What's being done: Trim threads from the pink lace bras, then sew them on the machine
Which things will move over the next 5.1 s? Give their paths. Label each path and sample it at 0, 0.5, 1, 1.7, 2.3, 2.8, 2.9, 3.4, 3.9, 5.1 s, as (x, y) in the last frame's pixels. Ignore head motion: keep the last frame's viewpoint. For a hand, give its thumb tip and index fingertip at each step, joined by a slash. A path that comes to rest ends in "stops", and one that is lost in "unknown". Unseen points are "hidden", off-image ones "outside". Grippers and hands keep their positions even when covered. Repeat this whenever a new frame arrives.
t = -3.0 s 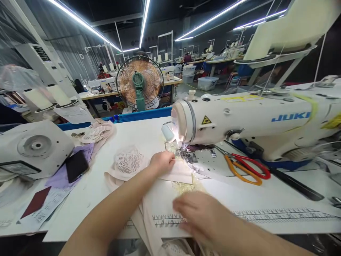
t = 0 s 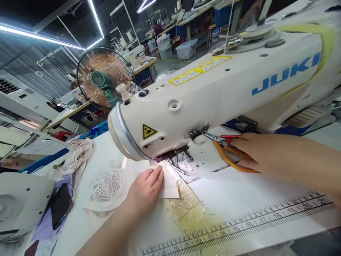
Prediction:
orange-handled scissors: (230, 155) (211, 149) stops
red-handled scissors: (234, 141) (226, 142) stops
left hand: (158, 183)/(165, 172) (165, 187)/(168, 174) (171, 182)/(168, 168) (174, 184)/(168, 166) (175, 183)/(168, 171) (176, 188)/(170, 171) (177, 188)/(168, 168) (177, 189)/(168, 167) (170, 187)/(175, 182) (162, 189)/(167, 188)
right hand: (235, 157)/(231, 154) (191, 202)/(189, 200) (189, 210)/(177, 204) (193, 212)/(181, 206) (185, 213)/(181, 209) (190, 212)/(180, 207) (188, 210)/(179, 206) (188, 214)/(180, 206) (191, 214)/(179, 204) (190, 220)/(176, 203)

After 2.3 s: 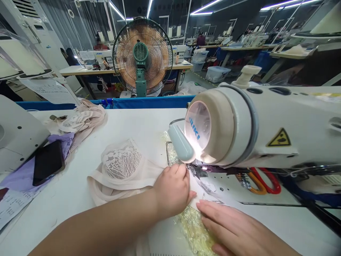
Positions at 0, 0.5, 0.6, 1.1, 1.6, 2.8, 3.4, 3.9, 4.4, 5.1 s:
pale pink lace bra: (131, 172) (131, 173) (132, 172) (132, 174) (131, 173) (131, 171) (129, 169) (126, 173) (126, 192) (150, 187)
left hand: (196, 194)/(187, 178) (198, 200)/(190, 179) (199, 201)/(190, 175) (196, 202)/(190, 174) (191, 196)/(194, 193) (182, 195)/(185, 195) (180, 183)/(184, 178) (180, 182)/(177, 174) (99, 183)/(109, 176) (149, 152)/(150, 146)
right hand: (217, 236)/(201, 226) (217, 235)/(201, 224) (215, 233)/(199, 221) (218, 237)/(203, 223) (217, 238)/(201, 220) (214, 243)/(197, 217) (219, 243)/(198, 219) outside/(193, 250) outside (185, 197)/(182, 195)

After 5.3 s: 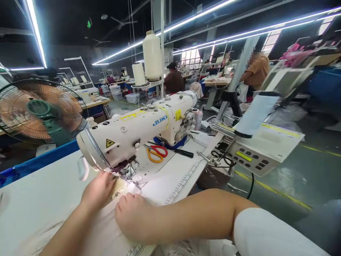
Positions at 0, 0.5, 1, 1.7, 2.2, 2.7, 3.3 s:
pale pink lace bra: (101, 231) (68, 255) (52, 245) (58, 231) (59, 225) (58, 222) (55, 225)
left hand: (110, 177)/(111, 177) (114, 196)/(117, 194) (123, 198)/(124, 189) (123, 194)/(124, 186) (126, 195)/(126, 186) (130, 197)/(126, 186) (128, 195)/(122, 188)
right hand: (124, 217)/(122, 210) (125, 222)/(116, 221) (139, 212)/(130, 212) (138, 207)/(133, 206) (139, 206)/(134, 207) stops

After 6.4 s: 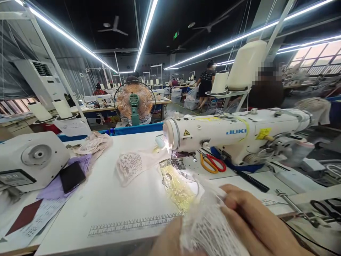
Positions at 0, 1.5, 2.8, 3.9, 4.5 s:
pale pink lace bra: (208, 228) (139, 174) (137, 171) stops
left hand: outside/(203, 223) (129, 165)/(128, 158) (180, 178)/(171, 175) (179, 176)/(174, 171) (174, 176)/(172, 177)
right hand: (227, 207)/(229, 215) (177, 178)/(172, 180) (190, 196)/(182, 190) (188, 197)/(182, 191) (184, 194)/(176, 187)

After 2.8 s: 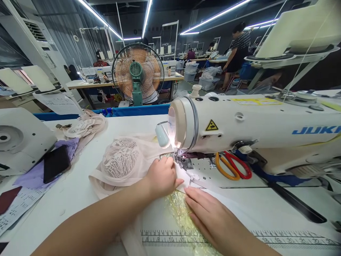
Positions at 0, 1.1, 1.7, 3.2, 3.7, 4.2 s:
pale pink lace bra: (127, 167) (127, 166) (127, 166) (127, 164) (127, 177) (129, 211)
left hand: (183, 181)/(171, 174) (182, 178)/(176, 168) (175, 177)/(172, 177) (162, 163)/(164, 164) unknown
right hand: (195, 212)/(183, 200) (191, 213)/(183, 200) (186, 207)/(176, 194) (130, 250)/(130, 250) outside/(152, 254) (232, 250)/(217, 243)

